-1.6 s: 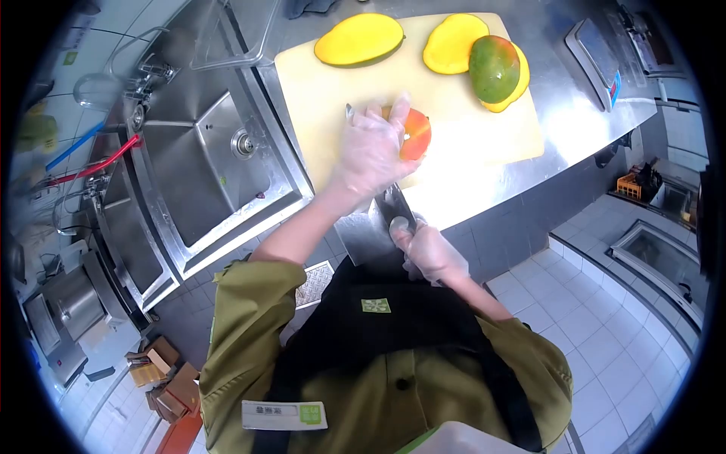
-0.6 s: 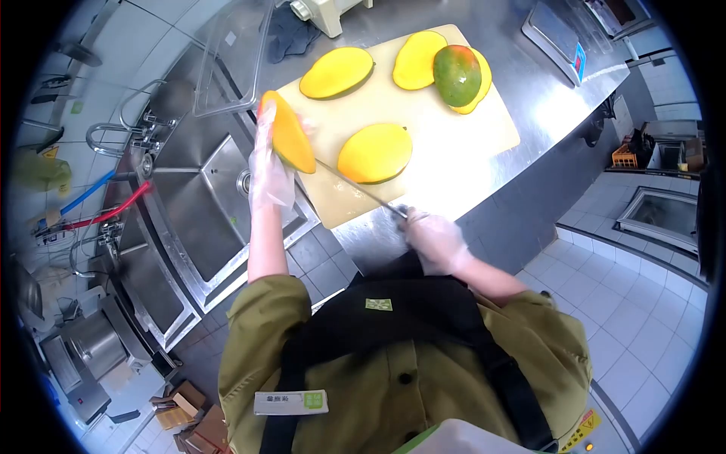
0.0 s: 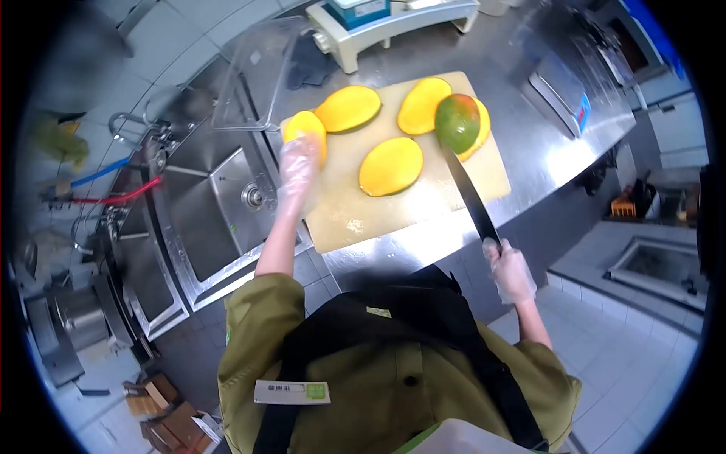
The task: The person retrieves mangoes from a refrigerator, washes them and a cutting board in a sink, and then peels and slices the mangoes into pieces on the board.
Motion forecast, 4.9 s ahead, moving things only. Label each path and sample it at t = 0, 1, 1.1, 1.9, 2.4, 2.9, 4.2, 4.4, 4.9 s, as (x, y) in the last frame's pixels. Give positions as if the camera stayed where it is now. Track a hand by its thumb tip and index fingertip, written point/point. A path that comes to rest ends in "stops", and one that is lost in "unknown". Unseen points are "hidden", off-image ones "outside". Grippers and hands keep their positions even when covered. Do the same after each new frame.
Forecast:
large chef's knife: (473, 204) (475, 203) (481, 218) (481, 195) (439, 168) (475, 169) (404, 163) (411, 171) (521, 117)
mango middle slab with pit: (391, 167) (395, 167) (395, 168) (389, 152) (343, 186) (245, 267) (414, 235) (407, 224) (520, 142)
clear plastic container: (259, 77) (259, 77) (259, 77) (259, 77) (259, 77) (255, 77) (612, 76) stops
left hand: (318, 138)/(307, 146) (397, 158)/(371, 157) (394, 154)/(372, 158) (409, 148)/(375, 137) (327, 190)/(331, 177) (224, 272)/(236, 248) (408, 243)/(401, 225) (404, 230)/(387, 217) (520, 137)/(485, 111)
right hand: (490, 245)/(496, 249) (490, 239)/(492, 248) (496, 251)/(500, 262) (497, 220)/(493, 217) (483, 193)/(485, 181) (271, 92)/(276, 90) (468, 180)/(464, 174) (473, 187)/(467, 178) (588, 145)/(586, 118)

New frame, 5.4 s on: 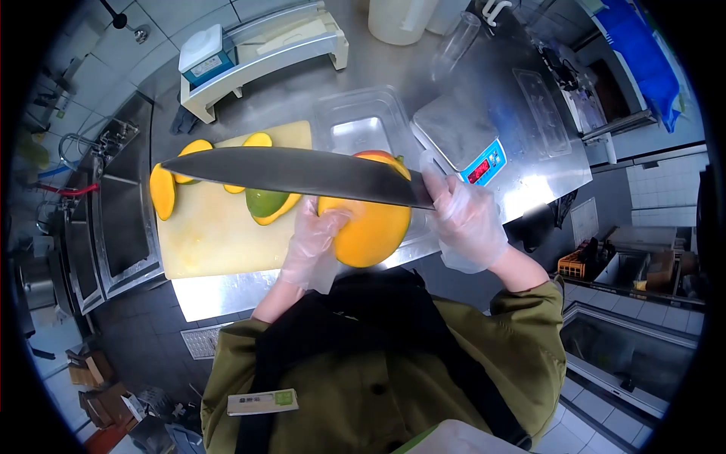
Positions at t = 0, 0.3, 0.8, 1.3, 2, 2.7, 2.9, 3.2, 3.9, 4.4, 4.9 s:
large chef's knife: (329, 175) (340, 214) (338, 233) (340, 256) (317, 204) (323, 168) (324, 171) (322, 182) (321, 184) (304, 172) (305, 166)
mango middle slab with pit: (366, 212) (370, 206) (377, 193) (386, 177) (376, 149) (380, 134) (389, 146) (388, 151) (383, 151) (383, 176) (367, 178)
right hand: (441, 198)/(427, 160) (455, 199)/(437, 162) (452, 190)/(443, 157) (450, 193)/(447, 164) (443, 169)/(425, 125) (463, 169)/(453, 124) (464, 172)/(456, 127) (455, 173)/(448, 130) (449, 169)/(437, 124) (435, 164)/(421, 122) (425, 167)/(414, 129)

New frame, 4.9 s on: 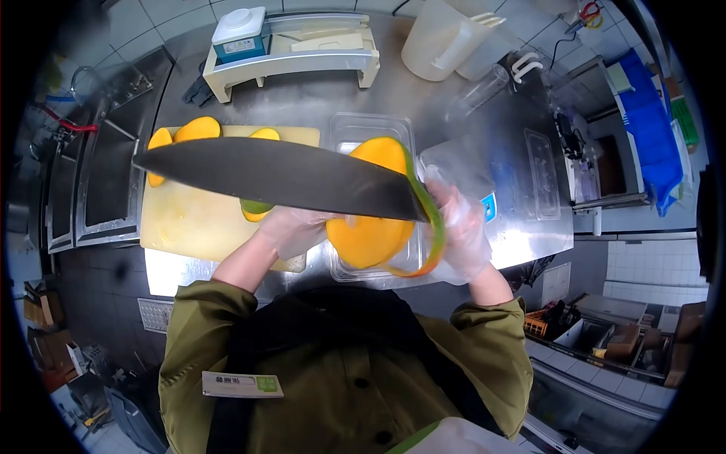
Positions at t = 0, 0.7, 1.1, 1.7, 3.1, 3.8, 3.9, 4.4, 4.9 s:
large chef's knife: (312, 179) (382, 101) (379, 108) (433, 210) (350, 214) (347, 182) (346, 180) (390, 146) (395, 170)
mango middle slab with pit: (372, 210) (372, 224) (351, 218) (319, 197) (361, 202) (355, 226) (354, 227) (363, 236) (352, 228)
left hand: (338, 189)/(354, 158) (346, 228)/(371, 185) (331, 216)/(370, 173) (305, 198)/(333, 191) (344, 202)/(366, 207) (351, 212)/(373, 221) (355, 219)/(371, 224) (346, 222)/(364, 226) (338, 224)/(358, 215)
right hand: (427, 212)/(428, 176) (415, 181)/(415, 165) (412, 197)/(410, 183) (477, 259)/(479, 261) (432, 254)/(435, 232) (428, 244)/(424, 212) (427, 243)/(424, 211) (413, 218)/(413, 204) (416, 189)/(398, 209)

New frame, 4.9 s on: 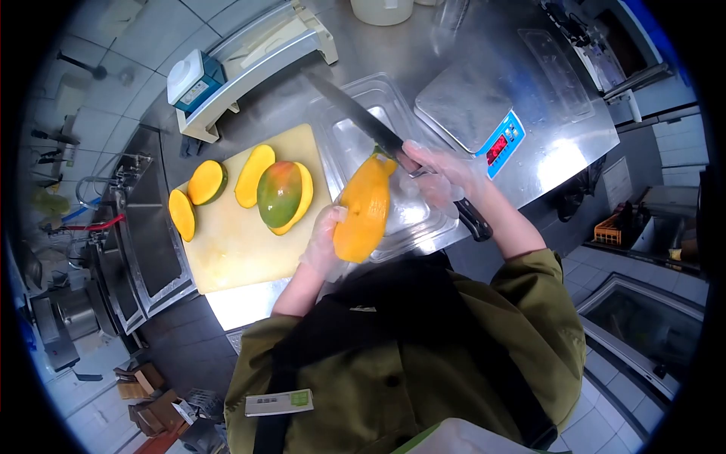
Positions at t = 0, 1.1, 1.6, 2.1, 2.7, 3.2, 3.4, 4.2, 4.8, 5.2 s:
large chef's knife: (380, 133) (425, 112) (449, 112) (386, 181) (374, 191) (367, 210) (357, 208) (329, 192) (328, 228) (329, 212)
mango middle slab with pit: (363, 209) (383, 185) (396, 169) (397, 168) (400, 175) (400, 174) (400, 177) (391, 206) (372, 191) (373, 193)
left hand: (346, 211)/(366, 192) (408, 198)/(385, 157) (373, 168)/(384, 156) (363, 169)/(381, 159) (365, 182)/(382, 171) (368, 192)/(383, 177) (371, 193)/(385, 175) (371, 197)/(381, 170) (360, 165)/(367, 141) (349, 172)/(355, 147)
right hand: (408, 143)/(402, 171) (421, 178)/(423, 185) (456, 181)/(458, 163) (488, 203)/(462, 162) (479, 205)/(458, 160) (473, 213)/(452, 163) (469, 214)/(450, 168) (442, 194)/(417, 147) (439, 193)/(410, 156) (448, 198)/(424, 156)

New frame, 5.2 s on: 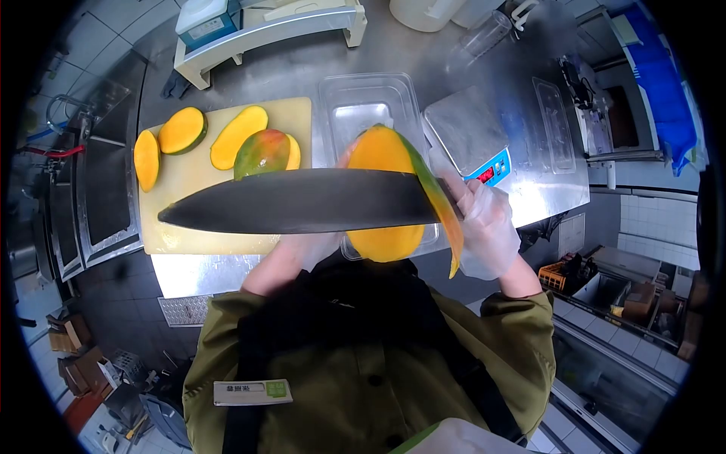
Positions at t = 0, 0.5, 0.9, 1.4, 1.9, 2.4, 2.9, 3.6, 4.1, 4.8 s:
large chef's knife: (329, 200) (337, 188) (330, 165) (349, 118) (409, 152) (431, 155) (187, 243) (151, 224) (168, 208) (173, 188)
mango middle slab with pit: (383, 193) (380, 197) (386, 208) (381, 216) (345, 199) (353, 197) (195, 225) (156, 227) (156, 236) (162, 220)
left hand: (369, 165)/(374, 141) (369, 185)/(375, 150) (366, 210)/(381, 167) (364, 216)/(388, 158) (328, 194)/(345, 179) (322, 194)/(344, 179) (175, 226)/(188, 213) (143, 228)/(153, 219) (144, 221)/(157, 214) (148, 214)/(162, 207)
right hand: (451, 217)/(445, 172) (448, 213)/(448, 174) (443, 206)/(433, 169) (426, 197)/(415, 158) (450, 188)/(453, 187) (484, 229)/(485, 217) (252, 256)/(247, 253) (187, 234)/(184, 232) (201, 231)/(200, 225) (182, 225)/(195, 236)

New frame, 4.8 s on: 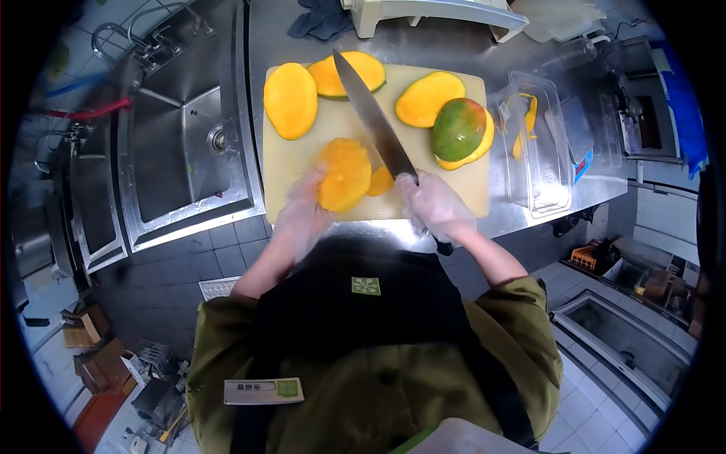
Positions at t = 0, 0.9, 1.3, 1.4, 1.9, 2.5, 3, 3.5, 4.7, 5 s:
large chef's knife: (383, 134) (350, 125) (359, 124) (374, 122) (354, 152) (366, 136) (341, 168) (342, 153) (389, 142) (362, 177)
mango middle slab with pit: (343, 175) (360, 183) (354, 187) (352, 191) (358, 167) (364, 181) (366, 187) (356, 195) (357, 157) (361, 157)
left hand: (323, 165)/(335, 158) (341, 176)/(359, 174) (336, 180)/(357, 178) (335, 184)/(358, 183) (342, 161)/(349, 151) (358, 174)/(352, 156) (354, 179)/(356, 163) (352, 183)/(349, 165) (356, 159)/(354, 145) (356, 155)/(353, 143)
right hand: (406, 180)/(411, 194) (395, 215)/(391, 206) (384, 192)/(383, 182) (387, 179)/(389, 171) (413, 195)/(422, 192) (422, 182)/(424, 177) (410, 193)/(410, 188) (402, 182)/(404, 180) (421, 193)/(430, 200) (428, 226)/(431, 223)

